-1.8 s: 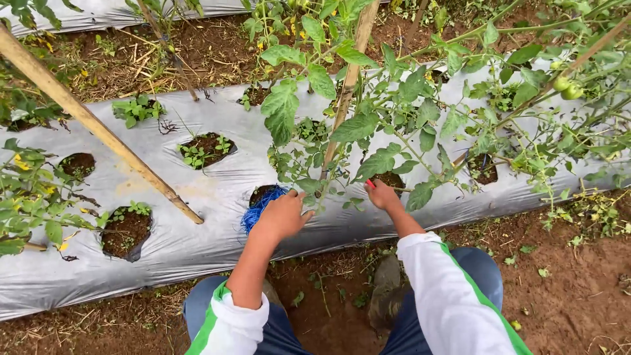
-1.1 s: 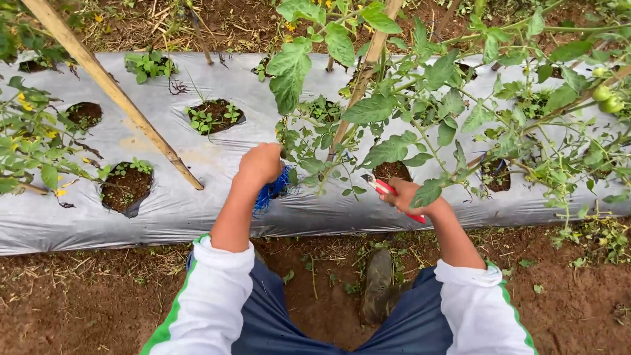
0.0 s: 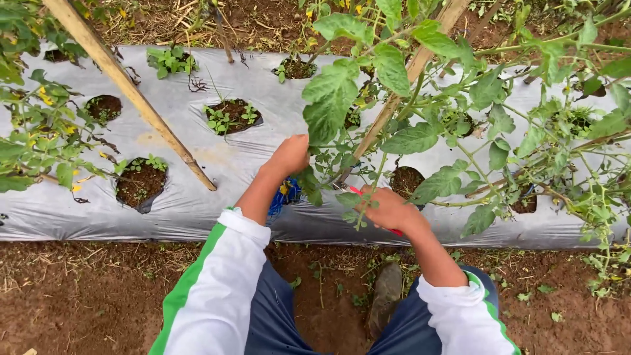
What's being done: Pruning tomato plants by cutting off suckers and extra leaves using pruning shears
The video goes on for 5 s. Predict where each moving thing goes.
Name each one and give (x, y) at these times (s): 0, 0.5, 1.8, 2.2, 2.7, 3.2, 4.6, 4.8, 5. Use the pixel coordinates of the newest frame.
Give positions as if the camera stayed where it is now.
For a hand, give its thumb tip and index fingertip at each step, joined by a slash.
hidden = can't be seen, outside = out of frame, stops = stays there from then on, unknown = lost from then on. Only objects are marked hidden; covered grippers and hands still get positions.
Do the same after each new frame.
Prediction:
red utility knife: (361, 196) (331, 186) (352, 181) (349, 192) (352, 186) (345, 168) stops
small leafy tomato sprig: (315, 173) (306, 186) (315, 183) (311, 184) (310, 190) stops
left hand: (302, 153)/(310, 150) (304, 170)/(307, 165) (317, 159)/(320, 153) (323, 150)/(319, 156) (324, 182)/(318, 159) (326, 157)/(320, 162) (319, 155)/(321, 157) stops
right hand: (354, 207)/(366, 209) (318, 190)/(329, 185) (353, 197)/(358, 193) (360, 210)/(359, 204) (356, 211)/(359, 205) (339, 185)/(348, 176) (343, 184)/(351, 180) (341, 181)/(352, 178) (338, 184)/(347, 177)

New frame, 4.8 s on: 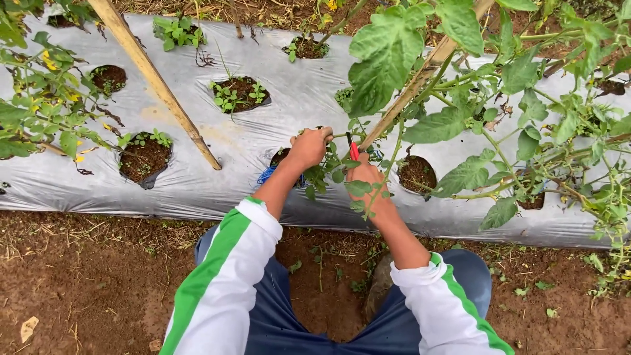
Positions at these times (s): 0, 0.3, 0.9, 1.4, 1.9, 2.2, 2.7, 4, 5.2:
red utility knife: (354, 152) (353, 151) (352, 152) (350, 170) (353, 151) (353, 150) (352, 149) (409, 202) (446, 181)
small leafy tomato sprig: (320, 172) (320, 171) (320, 173) (318, 168) (319, 170) (320, 169) (321, 169) (317, 153) (302, 144)
left hand: (330, 137)/(332, 138) (330, 138)/(331, 141) (330, 137)/(330, 142) (325, 132)/(325, 139) (328, 135)/(330, 141) (327, 137)/(329, 141) (329, 138)/(331, 141) (303, 122)/(302, 112) (469, 175)/(518, 169)
right hand: (351, 164)/(362, 161) (348, 167)/(358, 161) (345, 175)/(360, 168) (343, 180)/(347, 197) (348, 166)/(357, 159) (349, 170)/(358, 158) (349, 168)/(358, 157) (404, 211)/(407, 207) (433, 189)/(440, 190)

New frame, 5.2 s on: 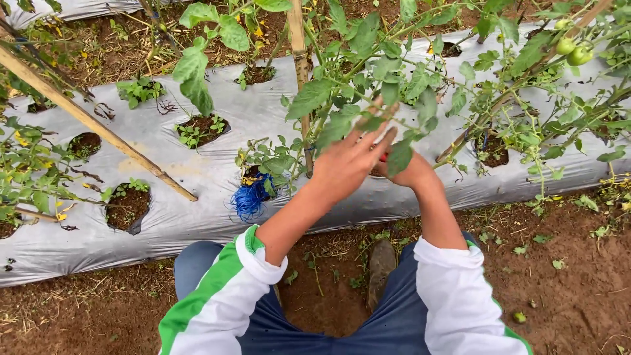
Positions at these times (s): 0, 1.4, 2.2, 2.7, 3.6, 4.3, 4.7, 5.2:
red utility knife: (385, 157) (337, 147) hidden hidden hidden (372, 160) (377, 145) (371, 141)
tall leafy tomato plant: (345, 81) (345, 81) (345, 81) (345, 81) (345, 81) (345, 81) (345, 81) (321, 71)
left hand: (368, 142)/(398, 125) (300, 145)/(299, 129) (303, 150)/(306, 136) (309, 146)/(312, 142) (311, 146)/(316, 146) (313, 152)/(309, 144) (265, 98)/(272, 85) (314, 85)/(323, 64)
right hand: (374, 168)/(382, 167) (329, 153)/(335, 150) (373, 137)/(356, 132) (360, 148)/(343, 149) (332, 167)/(332, 148) (358, 174)/(372, 155) (363, 149)/(373, 157) (364, 148)/(374, 155)

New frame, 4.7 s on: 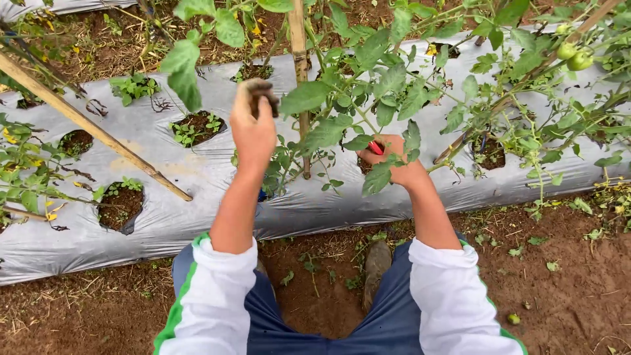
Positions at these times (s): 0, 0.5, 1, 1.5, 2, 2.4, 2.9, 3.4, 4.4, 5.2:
red utility knife: (376, 148) (369, 143) (365, 140) (373, 148) (369, 138) (372, 128) (376, 107) (345, 112) (353, 121) (295, 141)
tall leafy tomato plant: (340, 87) (321, 72) (286, 52) (271, 47) (289, 55) (286, 51) (289, 48) (281, 57) (256, 71) (220, 104)
left hand: (263, 99)/(271, 87) (313, 86)/(323, 66) (287, 55)/(270, 72) (275, 43)/(281, 62) (296, 46)/(301, 61) (287, 50)/(299, 65) (282, 45)/(305, 66) (269, 46)/(278, 68) (260, 86)/(263, 80) (224, 120)/(229, 113)
right hand: (362, 152)/(372, 161) (363, 151)/(373, 158) (353, 146)/(372, 154) (358, 133)/(348, 138) (340, 147)/(348, 135) (346, 134)/(355, 125) (361, 105)/(366, 104) (324, 109)/(330, 97) (342, 125)/(345, 117) (283, 142)/(293, 151)

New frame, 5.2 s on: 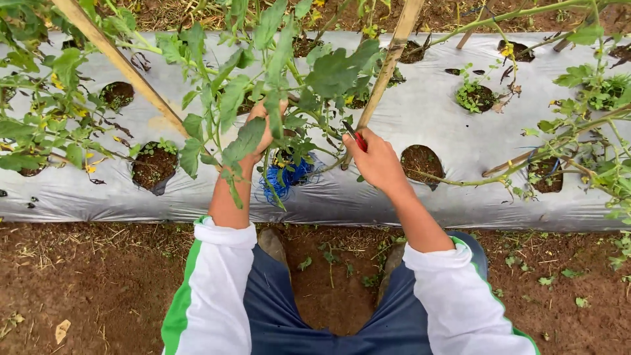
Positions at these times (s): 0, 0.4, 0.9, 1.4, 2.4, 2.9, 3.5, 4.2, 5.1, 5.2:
red utility knife: (358, 140) (356, 142) (352, 144) (349, 147) (328, 122) (330, 121) hidden hidden hidden hidden
tall leafy tomato plant: (276, 84) (273, 93) (272, 96) (277, 93) (262, 93) (267, 96) (267, 95) (264, 98) stops
left hand: (278, 102)/(283, 94) (279, 108)/(284, 93) (282, 133)/(293, 124) (293, 110)/(285, 109) (283, 107)/(287, 101) (282, 112)/(295, 113) (279, 112)/(291, 109) (288, 114)/(291, 105) (281, 111)/(290, 112) (283, 115)/(294, 117)
right hand: (346, 140)/(353, 150) (337, 134)/(347, 159) (331, 138)/(348, 162) (333, 141)/(353, 162) (337, 127)/(337, 153) (336, 127)/(337, 154) (333, 129)/(334, 155) (339, 124)/(341, 153) (345, 129)/(351, 159) (344, 128)/(351, 158)

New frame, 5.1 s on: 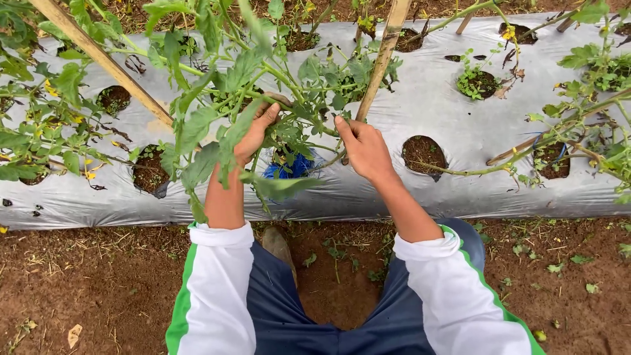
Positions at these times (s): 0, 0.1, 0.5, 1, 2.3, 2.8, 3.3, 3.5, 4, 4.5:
red utility knife: hidden hidden hidden hidden (346, 134) (347, 141) (355, 150) (354, 150) (355, 154) hidden
tall leafy tomato plant: (256, 89) (258, 91) (258, 99) (257, 99) (264, 79) (249, 74) (256, 83) (259, 82) (259, 81) (253, 80)
left hand: (278, 103)/(287, 104) (279, 107)/(291, 109) (273, 120)/(278, 117) (274, 112)/(281, 111) (315, 86)/(323, 50) (272, 92)/(282, 83) (298, 108)/(295, 100) (298, 107)/(292, 102) (300, 103)/(295, 99) (293, 98)/(290, 95)
right hand: (343, 119)/(351, 150) (342, 118)/(350, 149) (342, 124)/(348, 149) (340, 128)/(348, 154) (327, 132)/(328, 107) (333, 146)/(332, 141) (355, 119)/(345, 150) (350, 122)/(347, 153) (348, 131)/(353, 163) (355, 126)/(361, 154)

